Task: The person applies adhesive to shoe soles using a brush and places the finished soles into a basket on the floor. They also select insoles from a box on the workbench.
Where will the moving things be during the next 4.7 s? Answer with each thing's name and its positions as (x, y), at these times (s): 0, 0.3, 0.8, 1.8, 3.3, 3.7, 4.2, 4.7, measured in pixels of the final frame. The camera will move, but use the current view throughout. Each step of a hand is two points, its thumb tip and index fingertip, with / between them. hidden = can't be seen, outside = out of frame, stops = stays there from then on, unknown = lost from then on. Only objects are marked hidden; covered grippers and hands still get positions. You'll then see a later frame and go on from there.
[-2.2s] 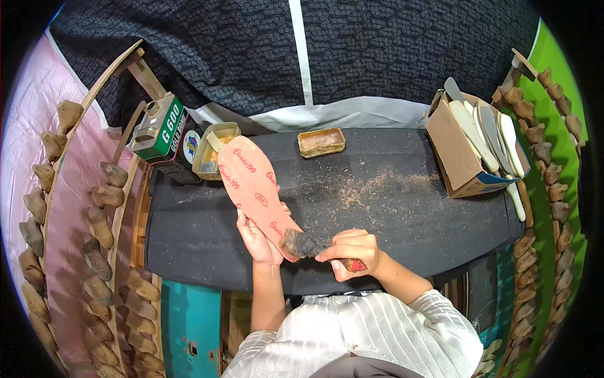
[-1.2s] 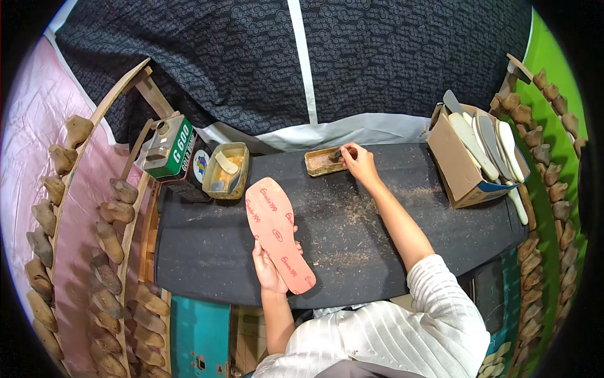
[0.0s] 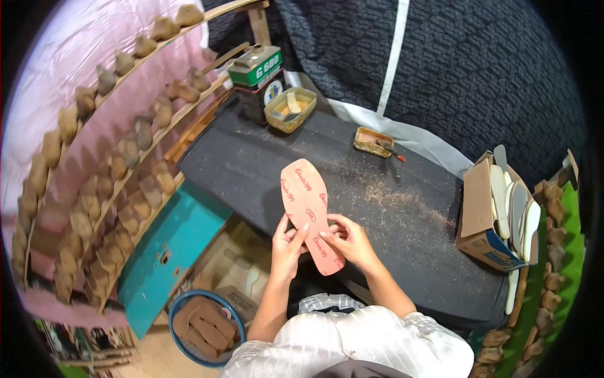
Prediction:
pink printed insole: (311, 215) (283, 279) (205, 359) (193, 353) (202, 324) (197, 327) stops
left hand: (304, 225)/(296, 210) (283, 290)/(267, 274) (214, 366)/(203, 356) (199, 360)/(187, 345) (207, 339)/(198, 332) (205, 350)/(200, 347) (215, 370)/(212, 369) (264, 355)/(261, 353)
right hand: (323, 236)/(325, 220) (300, 291)/(297, 274) (245, 365)/(235, 351) (198, 339)/(198, 336) (224, 319)/(217, 310) (226, 331)/(223, 326) (239, 374)/(239, 372) (315, 373)/(317, 373)

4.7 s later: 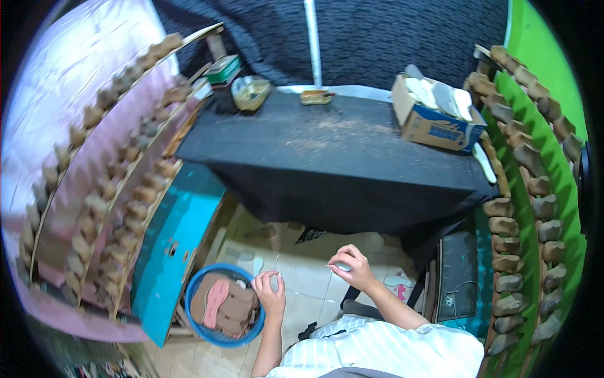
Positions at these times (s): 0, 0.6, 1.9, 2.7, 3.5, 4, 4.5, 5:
glue brush with red handle: (326, 94) (326, 94) (326, 94) (326, 94) (322, 93) (328, 88) (307, 87) (314, 89)
pink printed insole: hidden hidden (400, 81) (300, 112) (291, 120) (293, 120) (299, 121) (304, 124)
left hand: (279, 277)/(276, 275) (370, 186)/(368, 185) (365, 145)/(365, 143) (299, 108)/(298, 107) (287, 117)/(300, 120) (285, 118)/(301, 121) (285, 118)/(307, 122) (290, 120)/(311, 126)
right hand: (331, 266)/(333, 262) (424, 182)/(427, 179) (414, 114)/(416, 91) (326, 125)/(308, 134) (323, 90)/(327, 89) (329, 81)/(334, 85) (315, 88)/(315, 88) (320, 92)/(324, 90)

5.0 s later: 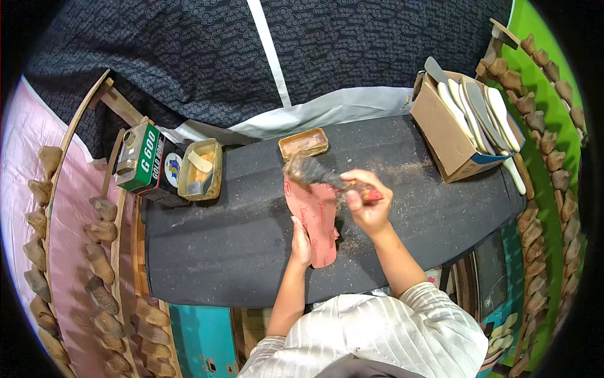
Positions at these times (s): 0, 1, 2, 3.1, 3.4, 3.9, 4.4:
glue brush with red handle: (333, 181) (334, 176) (332, 189) (320, 126) (319, 127) (315, 176) (326, 193)
pink printed insole: (312, 211) (310, 209) (305, 212) (294, 208) (294, 207) (296, 209) (300, 210)
left hand: (289, 216)/(320, 206) (286, 216)/(320, 206) (280, 218)/(313, 205) (272, 218)/(305, 201) (272, 217)/(302, 200) (274, 219)/(305, 203) (275, 220)/(307, 203)
right hand: (349, 188)/(350, 174) (349, 182)/(350, 169) (346, 196)/(346, 183) (315, 116)/(320, 113) (316, 120)/(321, 119) (329, 175)/(322, 164) (344, 202)/(340, 187)

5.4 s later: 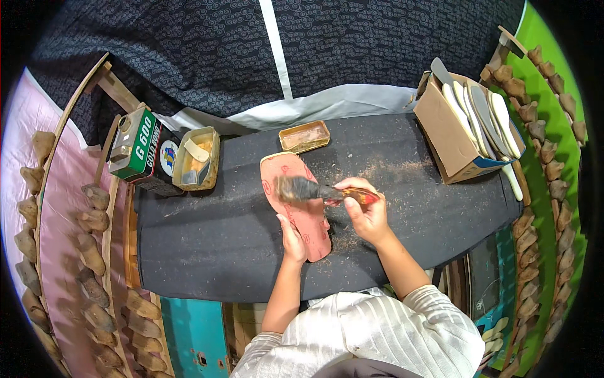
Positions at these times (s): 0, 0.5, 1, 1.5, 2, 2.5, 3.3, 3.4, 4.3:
glue brush with red handle: (327, 193) (322, 199) (321, 197) (327, 198) (349, 187) (337, 202) (323, 201) (318, 204) (324, 228)
pink printed insole: (298, 206) (299, 207) (299, 207) (296, 207) (290, 205) stops
left hand: (272, 214)/(306, 198) (273, 215)/(309, 199) (272, 212)/(300, 194) (269, 212)/(299, 197) (266, 213)/(302, 197) (264, 214)/(296, 197) stops
right hand: (351, 195)/(344, 185) (341, 204)/(338, 190) (338, 201)/(334, 189) (341, 199)/(336, 189) (359, 188)/(355, 181) (348, 199)/(343, 193) (334, 216)/(336, 196) (329, 224)/(331, 196) (331, 238)/(325, 226)

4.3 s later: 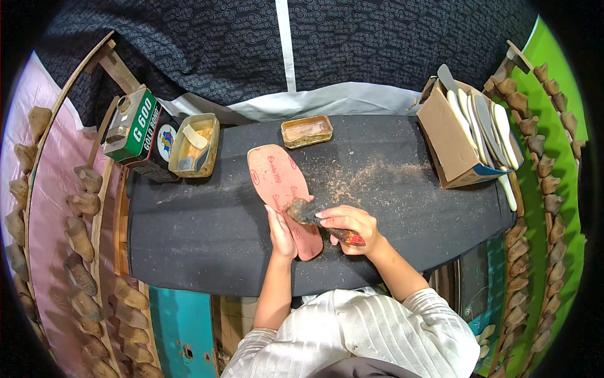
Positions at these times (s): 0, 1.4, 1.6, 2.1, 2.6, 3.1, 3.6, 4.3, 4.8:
glue brush with red handle: (324, 223) (321, 222) (331, 137) (318, 116) (343, 130) (316, 230) (320, 231) (328, 198) (317, 234)
pink printed insole: (285, 199) (265, 180) (253, 181) (254, 182) (262, 185) (276, 187) (278, 187) (283, 186) (268, 187)
left hand: (264, 205)/(292, 188) (239, 184)/(279, 168) (228, 187)/(262, 167) (229, 190)/(260, 169) (237, 189)/(269, 170) (254, 191)/(286, 173) (256, 191)/(289, 174) (259, 190)/(293, 177) (247, 190)/(277, 171)
right hand: (330, 234)/(325, 220) (331, 231)/(319, 223) (342, 144)/(335, 134) (322, 112)/(320, 110) (360, 130)/(348, 126) (326, 240)/(315, 226) (333, 238)/(320, 226) (340, 211)/(327, 196) (329, 238)/(316, 227)

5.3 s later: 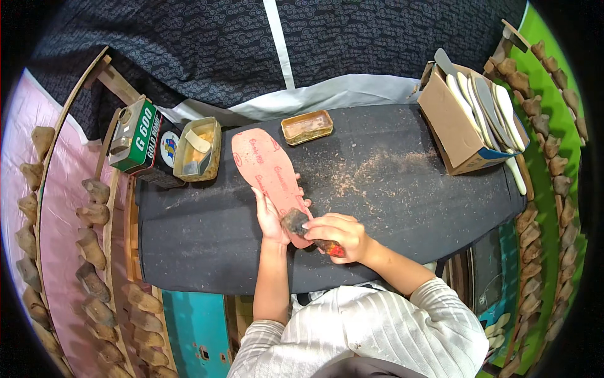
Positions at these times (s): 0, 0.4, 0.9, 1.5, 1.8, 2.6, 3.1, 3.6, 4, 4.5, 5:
glue brush with red handle: (312, 234) (316, 226) (321, 234) (327, 249) (320, 241) (331, 248) (349, 214) (341, 225) (334, 234) (325, 233) (331, 244)
left hand: (254, 188)/(285, 170) (257, 188)/(285, 169) (252, 190)/(284, 170) (239, 195)/(265, 169) (244, 195)/(271, 169) (241, 195)/(264, 169) (240, 194)/(264, 170) (244, 193)/(270, 170) (240, 195)/(265, 170) (247, 192)/(275, 170) (244, 192)/(274, 168)
right hand: (321, 244)/(309, 230) (324, 236)/(313, 222) (326, 245)/(317, 232) (330, 257)/(324, 248) (324, 252)/(318, 243) (339, 253)/(328, 246) (353, 223)/(345, 214) (350, 228)/(337, 222) (344, 237)/(333, 231) (333, 240)/(321, 230) (336, 245)/(331, 240)

